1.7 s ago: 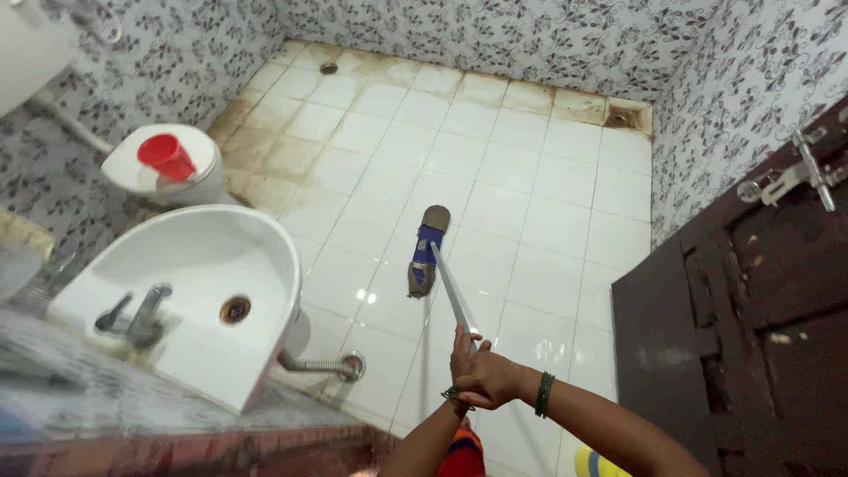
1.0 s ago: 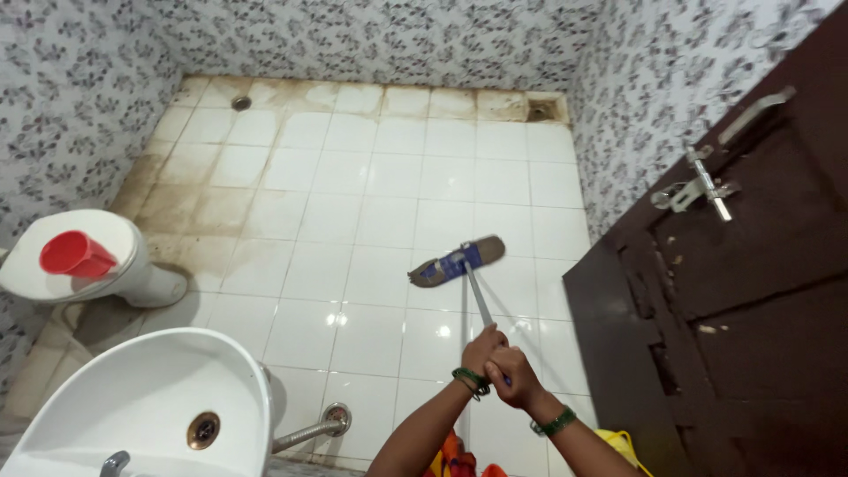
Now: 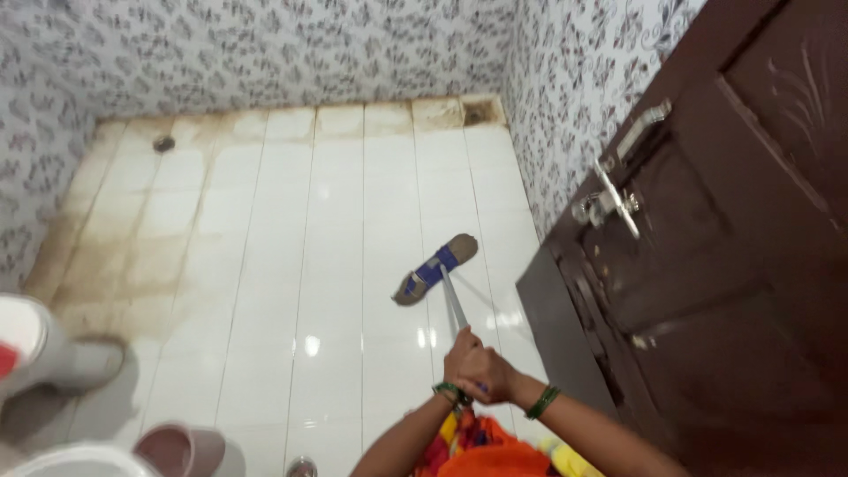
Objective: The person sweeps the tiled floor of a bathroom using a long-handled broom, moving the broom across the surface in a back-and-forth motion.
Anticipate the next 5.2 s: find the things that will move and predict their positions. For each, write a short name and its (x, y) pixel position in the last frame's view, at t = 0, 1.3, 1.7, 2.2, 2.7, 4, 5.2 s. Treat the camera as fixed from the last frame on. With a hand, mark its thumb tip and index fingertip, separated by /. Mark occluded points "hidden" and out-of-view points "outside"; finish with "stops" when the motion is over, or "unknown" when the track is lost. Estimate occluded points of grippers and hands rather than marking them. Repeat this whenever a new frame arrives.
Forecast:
long-handled flat mop with blue head: (441, 268) (461, 301) (402, 397) (317, 300) (257, 303) outside outside
left hand: (495, 348)/(483, 341) (535, 385)/(531, 376) (549, 447)/(535, 435) (440, 361)/(433, 354) (382, 358)/(371, 347) outside outside
right hand: (460, 382)/(473, 385) (539, 389)/(532, 399) (562, 450)/(546, 457) (443, 351)/(428, 358) (361, 349)/(359, 362) outside outside

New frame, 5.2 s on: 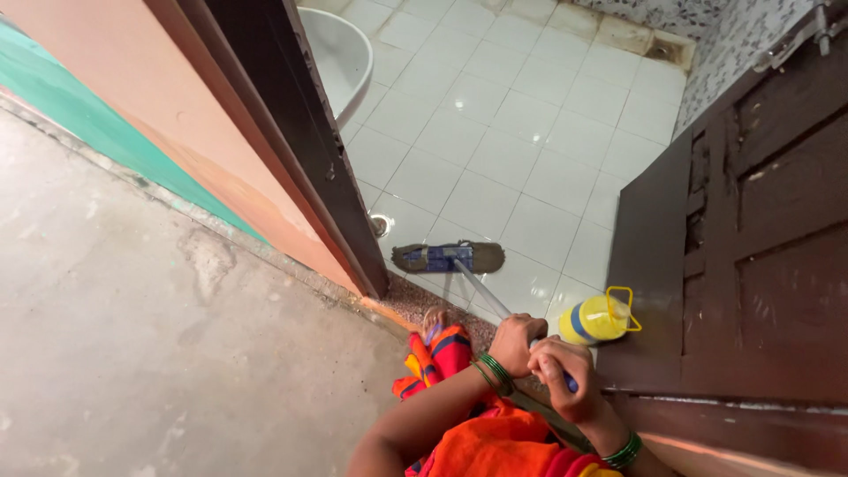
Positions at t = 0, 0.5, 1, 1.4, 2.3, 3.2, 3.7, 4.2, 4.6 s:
long-handled flat mop with blue head: (454, 261) (439, 226) (440, 138) (456, 154) (506, 263) (569, 174) (534, 282) (520, 263) (519, 184)
left hand: (554, 342)/(539, 341) (517, 332)/(507, 326) (484, 248)/(471, 249) (489, 277)/(478, 270) (541, 386)/(530, 378) (571, 305)/(556, 296) (566, 401)/(559, 401) (578, 409)/(551, 400) (532, 319)/(529, 315)
right hand: (542, 354)/(537, 366) (506, 348)/(504, 354) (447, 274)/(461, 279) (449, 297)/(455, 301) (514, 422)/(516, 426) (531, 310)/(533, 316) (566, 451)/(564, 453) (593, 448)/(573, 446) (518, 332)/(516, 331)

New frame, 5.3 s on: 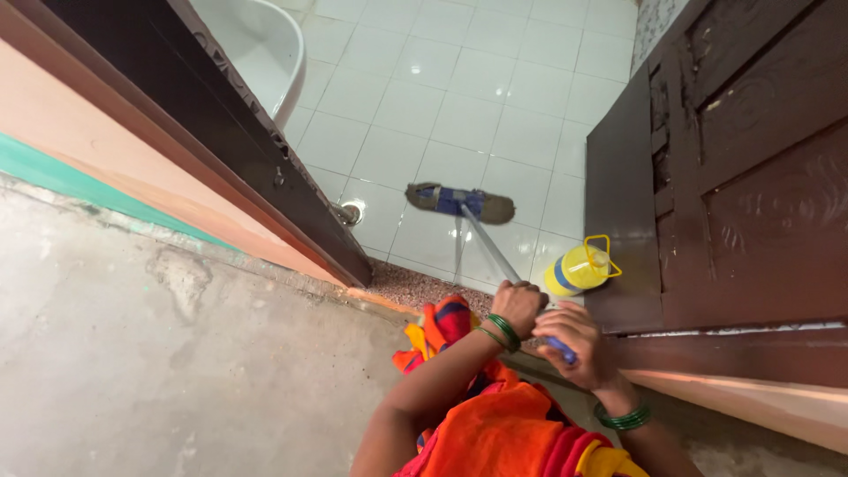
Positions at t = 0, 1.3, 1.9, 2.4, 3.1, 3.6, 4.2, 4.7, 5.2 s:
long-handled flat mop with blue head: (462, 205) (410, 79) (426, 197) (462, 185) (461, 97) (487, 195) (508, 160) (469, 73) (376, 117)
left hand: (540, 316)/(539, 312) (469, 192)/(461, 194) (553, 300)/(545, 293) (555, 300)/(549, 286) (499, 212)/(494, 207) (562, 302)/(555, 292) (559, 289)/(568, 274) (501, 207)/(504, 197) (470, 212)/(467, 203)
right hand: (540, 350)/(540, 335) (443, 207)/(446, 206) (561, 310)/(552, 317) (552, 304)/(545, 304) (471, 228)/(473, 233) (532, 293)/(531, 294) (558, 261)/(549, 259) (488, 188)/(486, 188) (453, 202)/(456, 216)

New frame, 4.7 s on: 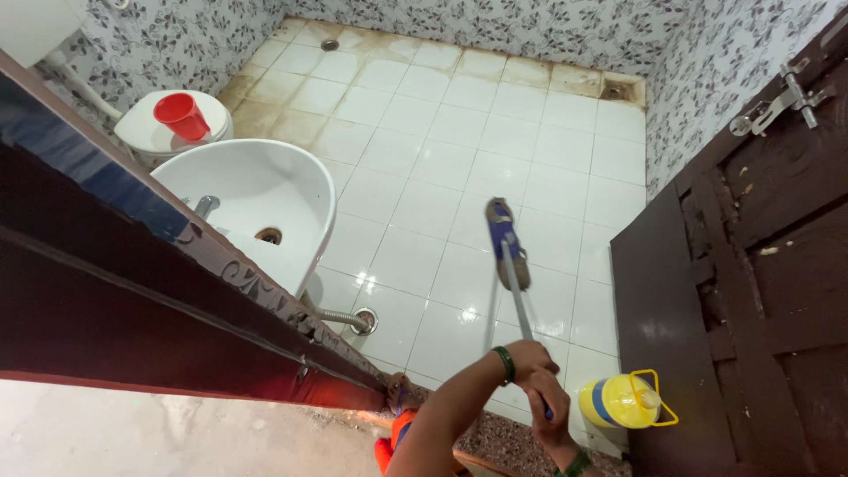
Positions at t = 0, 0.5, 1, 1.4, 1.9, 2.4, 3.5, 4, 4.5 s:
long-handled flat mop with blue head: (505, 244) (406, 299) (442, 425) (451, 416) (439, 264) (532, 282) (483, 382) (454, 280) (462, 393)
left hand: (541, 391)/(543, 378) (509, 408)/(504, 395) outside outside (510, 384)/(497, 357) (564, 399)/(558, 398) outside (487, 420)/(493, 409) outside
right hand: (533, 388)/(529, 385) (499, 424)/(500, 435) outside outside (475, 427)/(494, 429) (531, 424)/(544, 433) outside (469, 464)/(480, 456) outside

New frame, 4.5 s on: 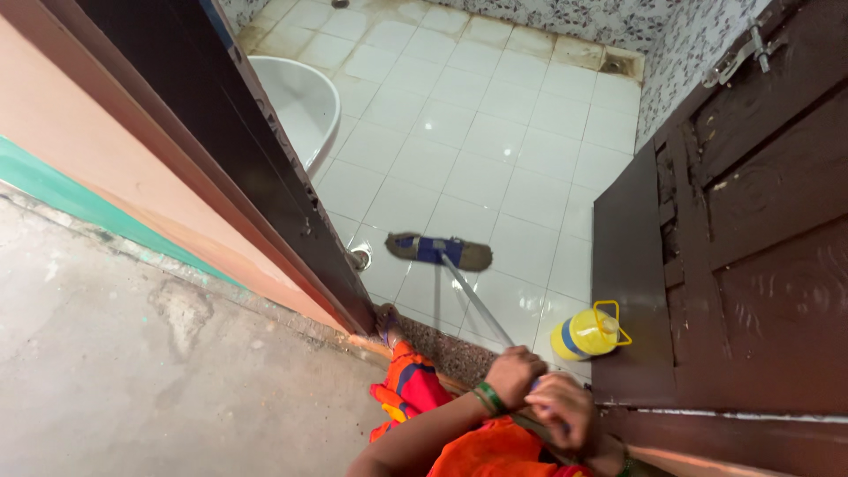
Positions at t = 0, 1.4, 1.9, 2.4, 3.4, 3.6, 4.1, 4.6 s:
long-handled flat mop with blue head: (443, 254) (424, 175) (483, 284) (511, 236) (521, 248) (526, 287) (526, 219) (524, 187)
left hand: (545, 388)/(541, 376) (493, 292)/(491, 290) (625, 412)/(607, 391) (583, 366)/(573, 350) (578, 393)/(575, 373) (595, 427)/(599, 410) (560, 342)/(557, 335) (518, 327)/(526, 312)
right hand: (543, 408)/(535, 401) (483, 316)/(477, 310) (627, 406)/(613, 385) (561, 362)/(559, 353) (572, 389)/(567, 366) (617, 430)/(615, 422) (555, 345)/(556, 335) (500, 345)/(509, 333)

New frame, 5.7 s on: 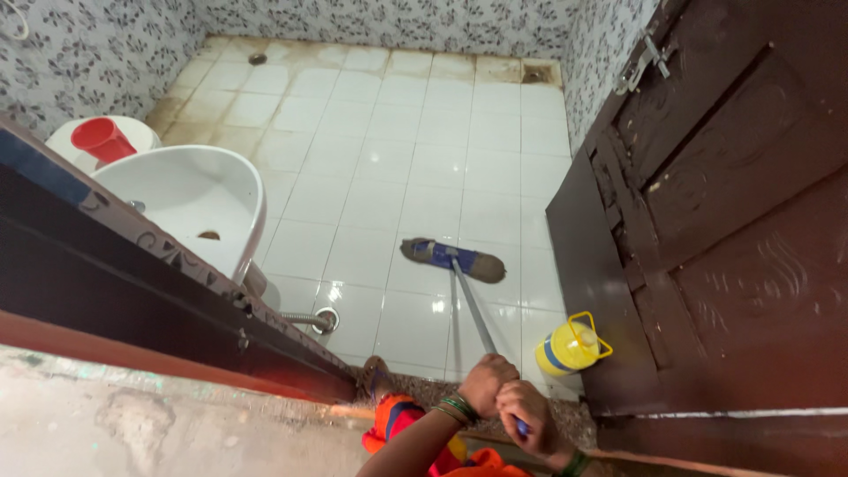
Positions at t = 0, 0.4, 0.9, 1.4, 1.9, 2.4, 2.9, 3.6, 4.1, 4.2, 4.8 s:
long-handled flat mop with blue head: (453, 261) (447, 232) (460, 340) (467, 347) (447, 230) (467, 267) (522, 358) (543, 233) (432, 201) (406, 213) (401, 345)
left hand: (515, 394)/(514, 387) (491, 382)/(494, 370) (584, 476)/(571, 459) outside/(571, 447) (495, 347)/(490, 348) (544, 403)/(540, 395) outside (545, 362)/(549, 348) (490, 321)/(488, 310) (486, 328)/(481, 315) (556, 432)/(531, 413)
right hand: (501, 411)/(508, 412) (473, 411)/(480, 401) outside outside (477, 356)/(475, 357) (530, 417)/(519, 406) outside (539, 338)/(540, 333) (476, 315)/(472, 313) (469, 325)/(463, 320) (542, 440)/(521, 423)

